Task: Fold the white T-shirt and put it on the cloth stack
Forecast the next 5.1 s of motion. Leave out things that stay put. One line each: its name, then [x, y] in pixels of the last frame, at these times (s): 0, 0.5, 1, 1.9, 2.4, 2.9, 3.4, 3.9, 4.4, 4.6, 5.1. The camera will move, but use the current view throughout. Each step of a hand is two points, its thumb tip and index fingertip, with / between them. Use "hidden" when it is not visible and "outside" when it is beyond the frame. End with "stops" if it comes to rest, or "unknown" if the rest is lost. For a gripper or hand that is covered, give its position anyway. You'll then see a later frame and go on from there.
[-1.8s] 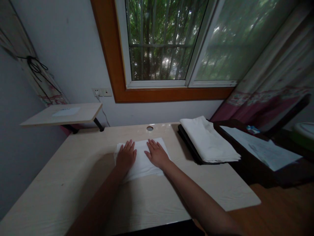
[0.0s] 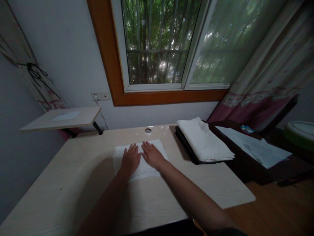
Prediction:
left hand: [139, 153]/[139, 146] [122, 154]/[121, 147] [121, 154]/[120, 147] [120, 154]/[118, 147] [147, 156]/[146, 147] [127, 152]/[125, 145] [124, 152]/[122, 145] stops
right hand: [143, 153]/[142, 146] [158, 149]/[159, 141] [133, 162]/[133, 151] [159, 150]/[160, 142] [159, 150]/[160, 142] [159, 150]/[160, 142] [160, 150]/[159, 142] [136, 154]/[137, 145] [150, 149]/[152, 141] [152, 149]/[154, 140] [157, 149]/[158, 141]

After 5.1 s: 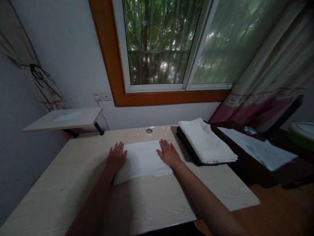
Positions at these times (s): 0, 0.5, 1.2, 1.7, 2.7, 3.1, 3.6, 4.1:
right hand: [158, 150]/[160, 142] [144, 156]/[144, 146] [154, 153]/[155, 144] unknown

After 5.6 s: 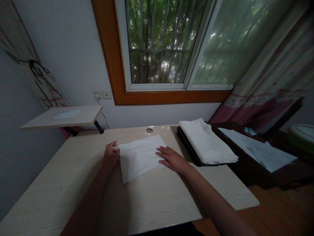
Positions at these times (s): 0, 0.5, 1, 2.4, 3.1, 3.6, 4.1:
left hand: [118, 149]/[116, 142] [123, 146]/[122, 146] [121, 140]/[119, 141] [124, 156]/[123, 149] [122, 150]/[124, 144] [131, 152]/[129, 145] [125, 152]/[123, 145]
right hand: [160, 162]/[156, 154] [133, 184]/[131, 175] [132, 173]/[131, 170] [173, 143]/[178, 134] [141, 152]/[139, 145] [145, 149]/[145, 142] [151, 150]/[151, 142]

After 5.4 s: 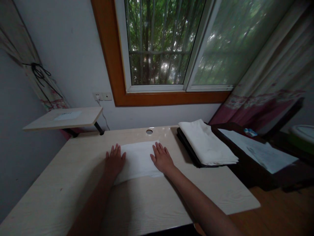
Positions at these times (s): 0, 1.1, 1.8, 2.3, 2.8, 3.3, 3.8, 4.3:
left hand: [124, 154]/[120, 147] [124, 154]/[120, 147] [127, 153]/[123, 146] [138, 155]/[135, 147] [116, 156]/[113, 150] [143, 156]/[141, 148] [120, 156]/[118, 148] [117, 156]/[114, 149]

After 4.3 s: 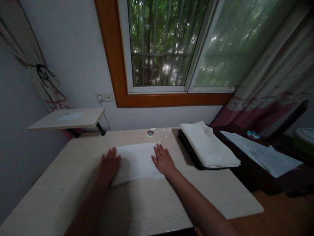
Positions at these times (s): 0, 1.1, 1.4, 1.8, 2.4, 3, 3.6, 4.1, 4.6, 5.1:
white T-shirt: [138, 163] [138, 162] [138, 162] [138, 162] [144, 162] [146, 160] [146, 158] [143, 160] stops
left hand: [119, 157]/[116, 149] [116, 156]/[114, 149] [116, 156]/[114, 149] [115, 156]/[115, 150] [112, 156]/[114, 149] [121, 148]/[121, 147] [122, 143]/[121, 143] [118, 146]/[117, 146] [119, 149]/[121, 144] [126, 156]/[125, 149]

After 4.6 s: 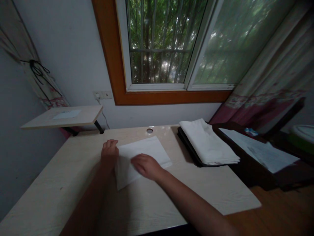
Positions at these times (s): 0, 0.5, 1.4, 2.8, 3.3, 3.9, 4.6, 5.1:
left hand: [118, 147]/[120, 142] [125, 154]/[124, 147] [124, 161]/[129, 156] [118, 161]/[120, 155] [129, 146]/[134, 144] [128, 150]/[132, 151] [142, 154]/[145, 147] [125, 150]/[125, 143]
right hand: [135, 165]/[130, 162] [154, 149]/[154, 141] [170, 141]/[169, 141] [158, 163]/[155, 161] [162, 150]/[158, 146] [158, 154]/[159, 152] [150, 156]/[146, 149] [160, 157]/[159, 149]

